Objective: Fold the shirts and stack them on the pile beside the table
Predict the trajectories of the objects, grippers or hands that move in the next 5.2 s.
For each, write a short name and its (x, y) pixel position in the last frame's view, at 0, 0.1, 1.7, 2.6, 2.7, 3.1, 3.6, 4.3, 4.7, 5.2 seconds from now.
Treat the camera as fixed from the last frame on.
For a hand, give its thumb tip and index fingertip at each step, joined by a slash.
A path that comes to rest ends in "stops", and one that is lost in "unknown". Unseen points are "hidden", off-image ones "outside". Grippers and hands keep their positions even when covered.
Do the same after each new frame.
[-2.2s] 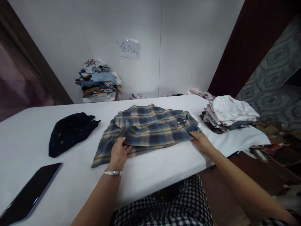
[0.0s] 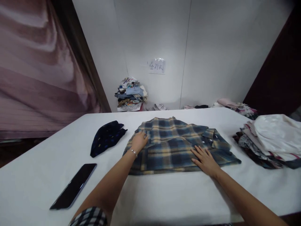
blue and yellow plaid shirt: (172, 146) (172, 146) (169, 149) (169, 147) (169, 146) (173, 143) (169, 145) (168, 149) (166, 151) (168, 147)
left hand: (148, 137)/(147, 136) (152, 135)/(151, 132) (150, 120)/(147, 120) unknown

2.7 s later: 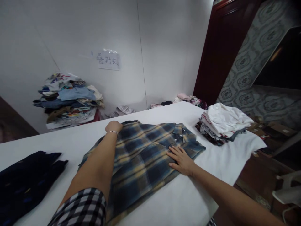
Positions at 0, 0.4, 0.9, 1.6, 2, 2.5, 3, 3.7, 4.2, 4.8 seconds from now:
blue and yellow plaid shirt: (143, 160) (146, 155) (143, 160) (142, 165) (140, 169) (142, 163) (139, 166) (139, 176) (140, 178) (135, 181)
left hand: (122, 123)/(120, 124) (123, 112)/(124, 112) (158, 165)/(163, 162) (127, 162)/(127, 157) (124, 163)/(128, 152) (115, 146)/(116, 146) (101, 144)/(103, 144) (100, 181)/(107, 177) (103, 208)/(113, 202) (89, 175)/(87, 174)
right hand: (169, 165)/(166, 152) (169, 165)/(166, 153) (169, 164)/(166, 153) (157, 144)/(158, 137) (150, 134)/(150, 134) (162, 97)/(161, 94) (185, 93)/(184, 87) (228, 148)/(235, 133) (226, 147)/(235, 135) (127, 168)/(122, 164)

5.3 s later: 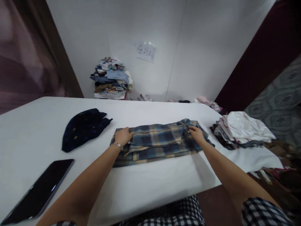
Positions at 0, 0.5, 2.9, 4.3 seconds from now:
blue and yellow plaid shirt: (158, 142) (157, 141) (156, 144) (178, 138)
left hand: (135, 131)/(131, 131) (128, 124)/(127, 122) (122, 133)/(118, 135) (147, 123)/(145, 125)
right hand: (190, 130)/(187, 128) (190, 124)/(186, 116) (196, 123)/(194, 125) (157, 139)/(156, 133)

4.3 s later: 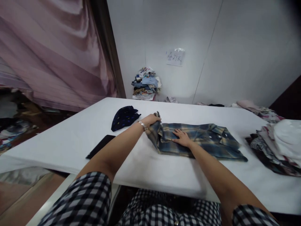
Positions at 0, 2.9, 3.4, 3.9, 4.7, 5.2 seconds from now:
blue and yellow plaid shirt: (193, 139) (186, 140) (185, 139) (187, 139) stops
left hand: (163, 120)/(162, 121) (167, 133)/(165, 132) (168, 135)/(166, 136) (178, 134)/(174, 133) (172, 129)/(166, 125) (187, 131)/(187, 125)
right hand: (172, 136)/(172, 131) (187, 137)/(188, 129) (190, 137)/(190, 128) (191, 140)/(191, 132) (194, 152)/(192, 153) (191, 148)/(191, 154)

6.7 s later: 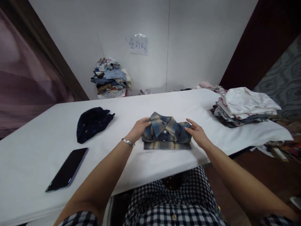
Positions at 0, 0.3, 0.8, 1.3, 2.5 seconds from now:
left hand: (153, 124)/(154, 122) (149, 124)/(151, 128) (147, 136)/(143, 139) (146, 137)/(144, 135) (159, 131)/(156, 124)
right hand: (183, 127)/(184, 120) (186, 133)/(187, 126) (158, 134)/(156, 128) (161, 132)/(159, 130) (179, 127)/(175, 125)

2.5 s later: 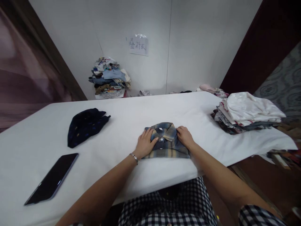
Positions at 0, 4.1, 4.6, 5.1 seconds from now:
blue and yellow plaid shirt: (166, 141) hidden hidden (245, 108)
navy polka-dot shirt: (87, 125) (85, 126) (91, 121) (137, 127)
left hand: (156, 137)/(154, 129) (86, 126)/(76, 127) (98, 117)/(98, 114) (158, 133)/(161, 129)
right hand: (178, 132)/(174, 130) (176, 145)/(173, 140) (171, 152)/(168, 148) (174, 143)/(175, 130)

